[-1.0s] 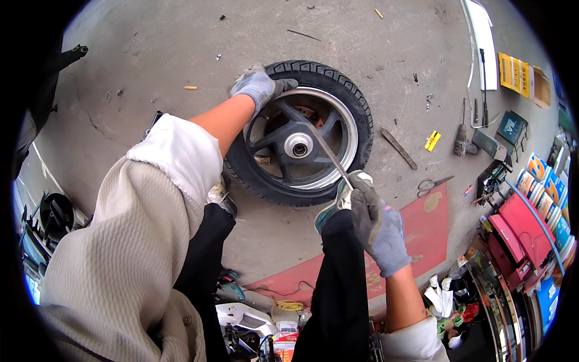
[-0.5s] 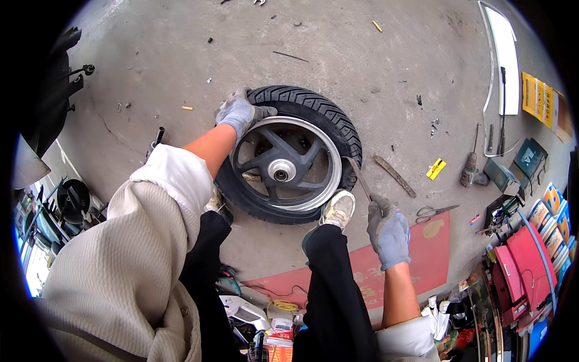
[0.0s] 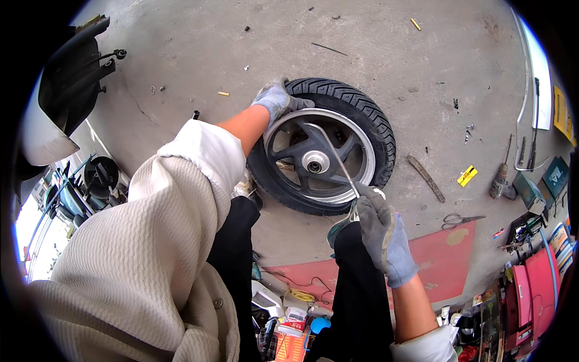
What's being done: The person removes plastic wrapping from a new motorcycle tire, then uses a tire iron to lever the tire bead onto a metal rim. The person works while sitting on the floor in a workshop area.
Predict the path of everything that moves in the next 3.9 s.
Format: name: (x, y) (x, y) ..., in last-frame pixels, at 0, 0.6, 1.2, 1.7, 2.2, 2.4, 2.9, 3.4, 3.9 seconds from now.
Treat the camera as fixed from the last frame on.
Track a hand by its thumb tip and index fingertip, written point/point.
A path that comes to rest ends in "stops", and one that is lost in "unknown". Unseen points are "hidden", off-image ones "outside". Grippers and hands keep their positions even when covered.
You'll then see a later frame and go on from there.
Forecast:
metal tire iron: (339, 163) (275, 181) (272, 151) (286, 189) (261, 175) (243, 177) (269, 179) (290, 183) (260, 179)
left hand: (306, 103)/(287, 83) (313, 109)/(292, 88) (317, 108)/(298, 84) (314, 102)/(301, 84) (319, 107)/(300, 85) (308, 106)/(292, 86) (307, 103)/(297, 88) (319, 99)/(303, 79) (315, 104)/(303, 84)
right hand: (359, 201)/(354, 189) (281, 202)/(276, 197) (258, 157)/(250, 151) (300, 209)/(292, 206) (247, 187)/(245, 183) (215, 191)/(210, 190) (236, 184)/(236, 185) (296, 204)/(293, 203) (247, 188)/(240, 182)

